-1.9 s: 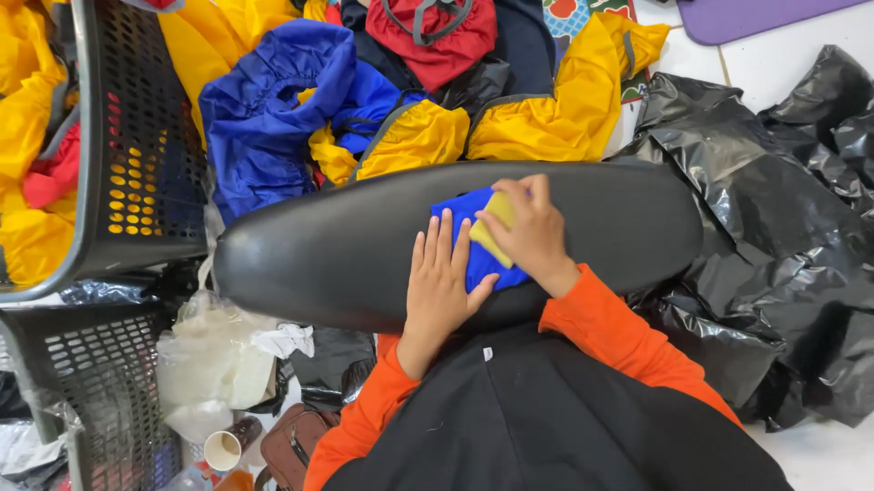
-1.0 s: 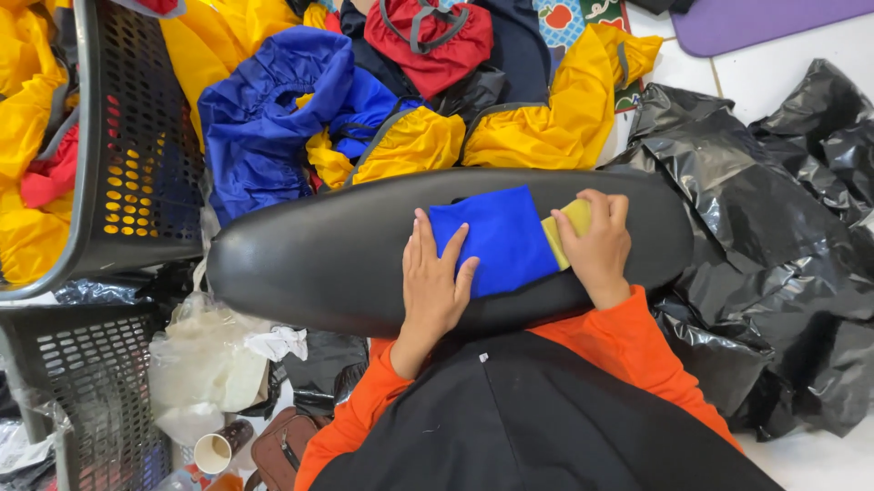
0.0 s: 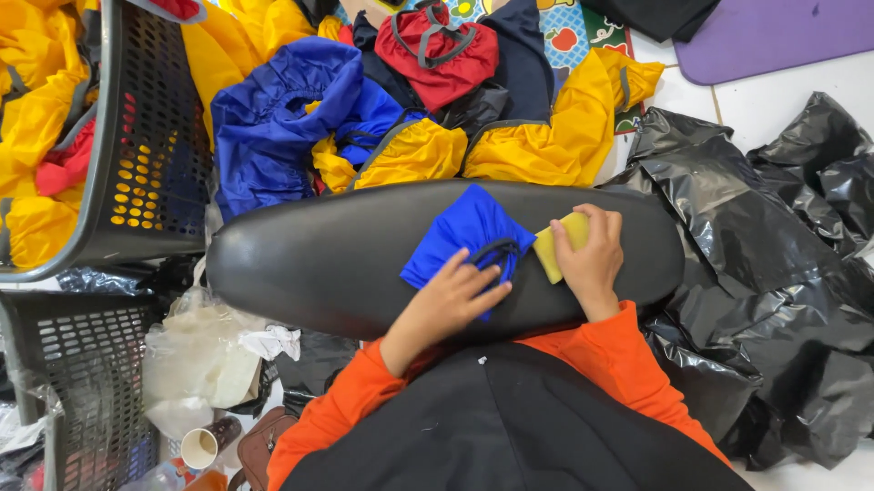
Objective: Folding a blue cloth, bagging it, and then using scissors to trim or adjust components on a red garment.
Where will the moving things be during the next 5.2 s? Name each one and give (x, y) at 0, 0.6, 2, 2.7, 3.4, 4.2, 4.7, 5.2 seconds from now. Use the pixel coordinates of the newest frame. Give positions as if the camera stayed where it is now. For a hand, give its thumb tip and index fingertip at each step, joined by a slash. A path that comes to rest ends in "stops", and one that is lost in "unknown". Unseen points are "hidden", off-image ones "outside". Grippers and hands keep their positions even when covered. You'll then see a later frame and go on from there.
folded blue cloth pouch: (467, 245) (460, 254) (458, 274) (448, 284) (460, 284) (464, 279) (467, 282) (510, 231)
yellow sponge: (563, 245) (497, 227) (589, 258) stops
clear plastic bag: hidden hidden hidden hidden hidden (164, 192) (349, 242) (361, 253)
clear plastic bag: hidden hidden hidden hidden hidden (64, 132) (316, 269) (208, 314)
left hand: (488, 292)/(508, 287) (475, 311)/(506, 290) (235, 267)/(226, 257) (264, 253)/(255, 241) (226, 266)/(213, 256) (121, 262)/(58, 255) (255, 276)/(249, 268) (93, 341)/(91, 344)
right hand: (555, 223)/(577, 209) (488, 218)/(505, 190) (476, 242)/(482, 241) (463, 246)/(470, 252) (475, 251)/(482, 255) (487, 252)/(487, 234) (483, 246)/(489, 251) (547, 219)/(529, 216)

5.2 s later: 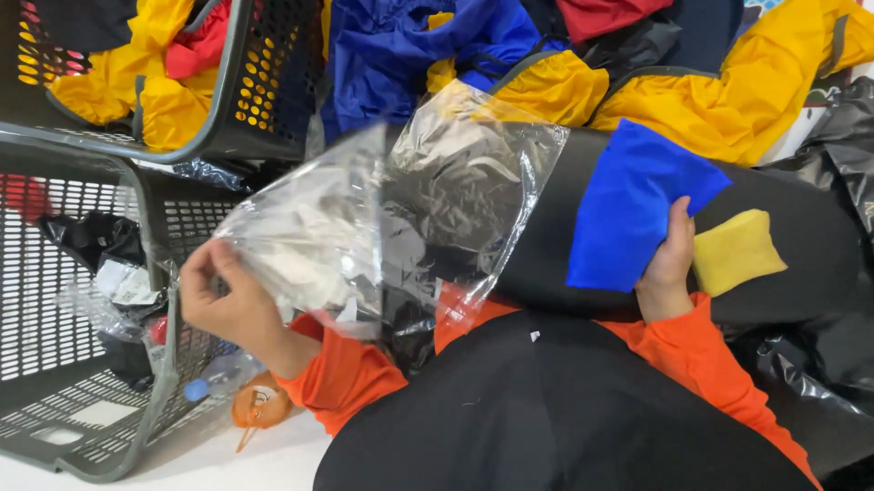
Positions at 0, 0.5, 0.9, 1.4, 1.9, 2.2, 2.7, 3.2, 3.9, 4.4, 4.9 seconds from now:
folded blue cloth pouch: (635, 202) (608, 205) (604, 206) (604, 216) (751, 300) (689, 310) (621, 281) (598, 289) (556, 254) (556, 238) (488, 175)
clear plastic bag: (471, 198) (471, 198) (461, 195) (461, 204) (499, 186) (503, 177) (505, 176) (511, 183) (506, 179) stops
clear plastic bag: (314, 232) (302, 201) (308, 156) stops
left hand: (222, 240)/(221, 241) (266, 223)/(249, 212) (423, 275)/(430, 237) (447, 260)/(442, 248) (535, 247)/(545, 234) (582, 229)/(599, 198) (586, 236)/(616, 202) (592, 255)/(633, 230) (587, 259)/(629, 235) (595, 279)/(603, 219) (607, 295)/(622, 230)
right hand: (689, 197)/(663, 189) (659, 207)/(646, 185) (654, 206)/(644, 186) (652, 210)/(642, 192) (837, 291)/(864, 227) (754, 291)/(796, 257) (650, 247)/(652, 221) (624, 252)/(633, 229) (618, 276)/(626, 244) (588, 309)/(580, 282) (523, 261)/(517, 223)

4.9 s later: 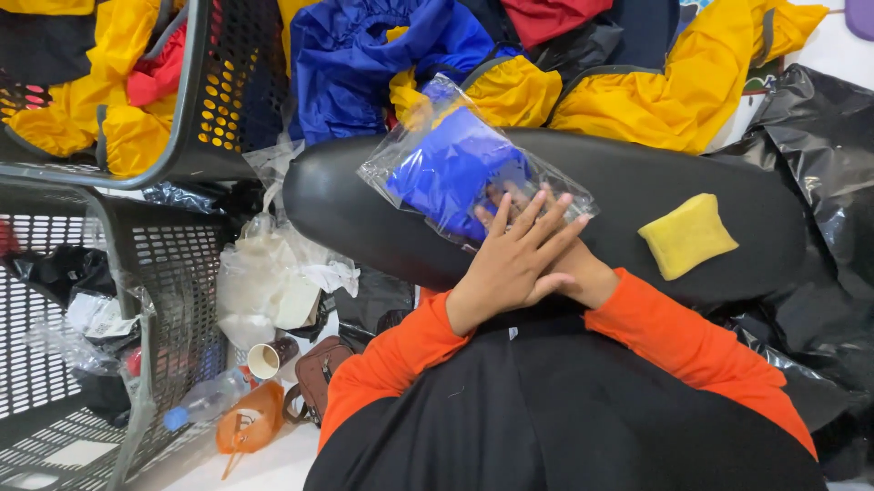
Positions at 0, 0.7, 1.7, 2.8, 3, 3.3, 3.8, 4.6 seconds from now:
folded blue cloth pouch: (457, 175) (461, 159) (542, 235) (563, 206) (569, 215) (573, 216) (573, 223) (569, 235)
clear plastic bag: (471, 175) (488, 191) (574, 279) (558, 246) (563, 256) (567, 256) (571, 264) (569, 244)
left hand: (577, 281)/(586, 217) (524, 302)/(533, 233) (515, 285)/(527, 275) (484, 310)/(490, 297) (480, 301)/(511, 265) (500, 293)/(511, 289) (493, 290)/(503, 290) (499, 282)/(500, 283)
right hand: (498, 256)/(490, 219) (561, 288)/(555, 228) (619, 320)/(624, 282) (643, 325)/(629, 305) (604, 332)/(613, 288) (613, 319)/(620, 302) (657, 344)/(650, 324) (661, 303)/(642, 296)

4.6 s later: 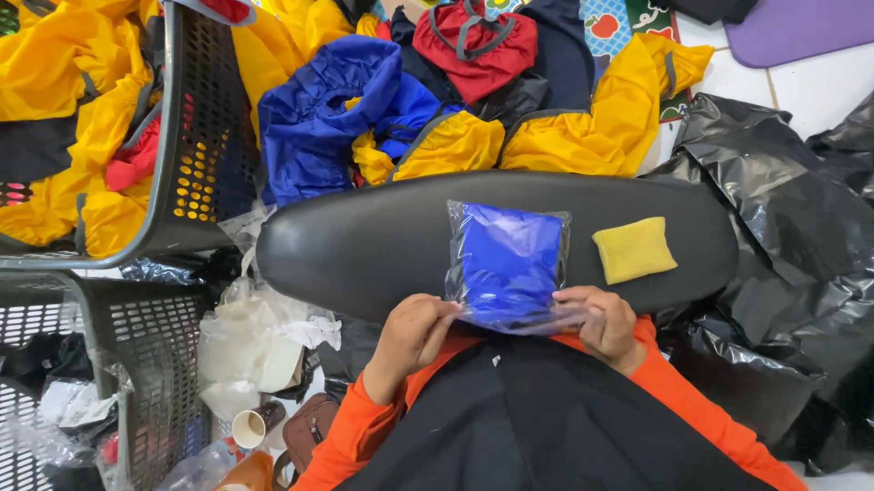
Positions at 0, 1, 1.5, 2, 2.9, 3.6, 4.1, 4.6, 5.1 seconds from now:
folded blue cloth pouch: (509, 262) (501, 263) (505, 263) (503, 265) (498, 252) (494, 252) (478, 273) (488, 248) (520, 250)
clear plastic bag: (511, 270) (501, 282) (507, 291) (505, 266) (499, 255) (496, 254) (478, 273) (488, 248) (521, 248)
left hand: (453, 312)/(454, 314) (465, 392)/(453, 291) (453, 353)/(467, 320) (453, 292)/(459, 298) (506, 297)/(526, 266) (495, 291)/(486, 241) (468, 320)/(442, 258) (383, 346)/(370, 323) (395, 371)/(372, 351)
right hand: (596, 312)/(583, 309) (670, 292)/(589, 262) (588, 324)/(570, 325) (578, 266)/(568, 286) (488, 292)/(470, 263) (479, 299)/(465, 266) (486, 317)/(479, 273) (480, 303)/(472, 261) (579, 230)/(544, 232)

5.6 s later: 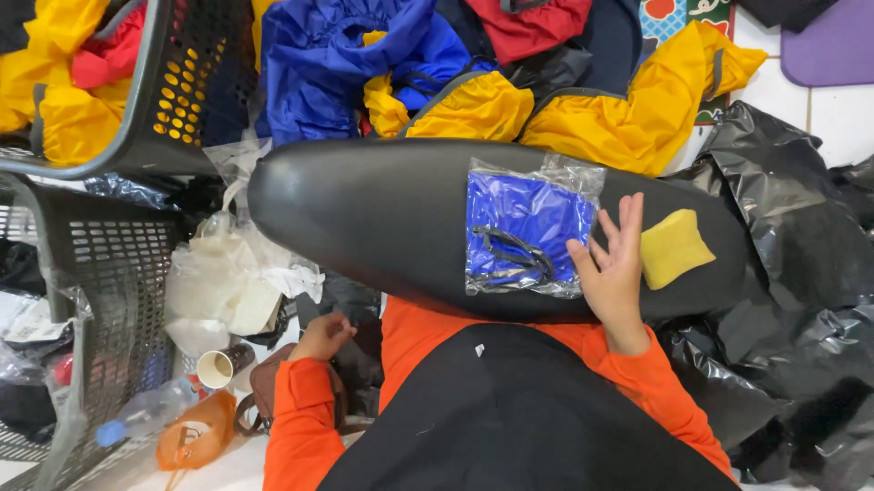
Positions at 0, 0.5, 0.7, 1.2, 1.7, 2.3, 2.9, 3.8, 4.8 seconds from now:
folded blue cloth pouch: (530, 229) (544, 238) (544, 236) (539, 242) (548, 244) (542, 245) (656, 242) (534, 284) (566, 284)
clear plastic bag: (533, 226) (547, 234) (547, 233) (542, 240) (548, 243) (542, 243) (662, 239) (537, 279) (568, 280)
black plastic mailer bag: (348, 327) (308, 321) (302, 314) (396, 248) (484, 128) (403, 209) (392, 215) (383, 208) (394, 205)
left hand: (350, 331)/(347, 334) (267, 305)/(266, 300) (294, 312)/(279, 323) (378, 244)/(357, 260) (529, 244)/(525, 242) (477, 316)/(474, 284) (445, 278)/(448, 269) (524, 294)/(511, 268) (444, 249)/(436, 247)
right hand: (568, 243)/(640, 195) (522, 284)/(528, 238) (518, 287)/(522, 241) (567, 257)/(590, 216) (561, 250)/(632, 198) (567, 254)/(600, 208) (699, 276)/(738, 218) (602, 347)/(556, 238) (570, 294)/(578, 271)

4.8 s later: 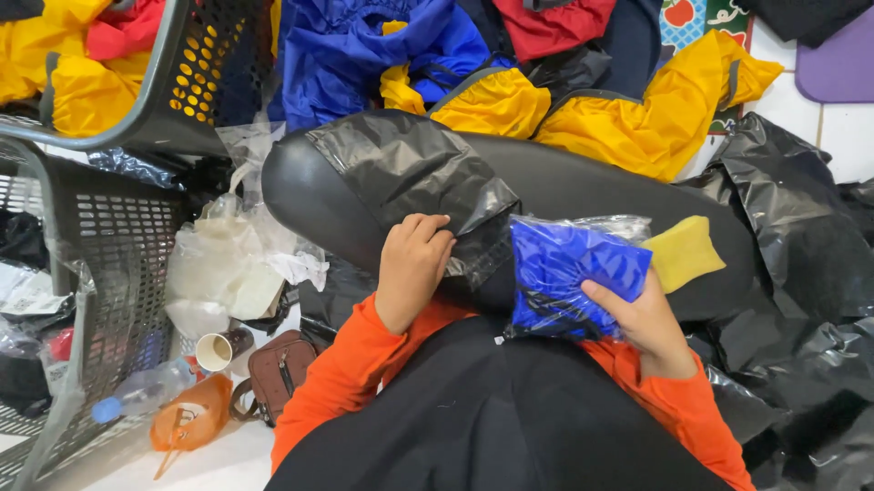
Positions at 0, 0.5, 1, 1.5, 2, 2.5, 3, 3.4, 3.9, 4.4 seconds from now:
folded blue cloth pouch: (576, 278) (538, 281) (546, 269) (526, 277) (541, 277) (547, 284) (563, 284) (546, 295) (533, 285) (532, 285)
clear plastic bag: (579, 274) (538, 278) (546, 265) (527, 271) (541, 273) (548, 283) (563, 284) (549, 295) (533, 285) (532, 285)
black plastic mailer bag: (414, 191) (423, 186) (410, 196) (401, 190) (436, 167) (462, 168) (478, 161) (448, 181) stops
left hand: (459, 238)/(451, 236) (452, 232)/(461, 226) (475, 240)/(503, 203) (466, 236)/(476, 210) (498, 239)/(537, 208) (513, 249)/(552, 228) (512, 260)/(555, 241) (490, 256)/(535, 228) (500, 254)/(540, 229) (502, 248)/(546, 221)
right hand: (580, 288)/(589, 265) (540, 287)/(555, 246) (537, 272)/(565, 225) (539, 252)/(547, 221) (551, 251)/(549, 220) (562, 254)/(558, 224) (580, 252)/(578, 225) (652, 305)/(563, 251) (546, 315)/(537, 250) (541, 289)/(529, 242)

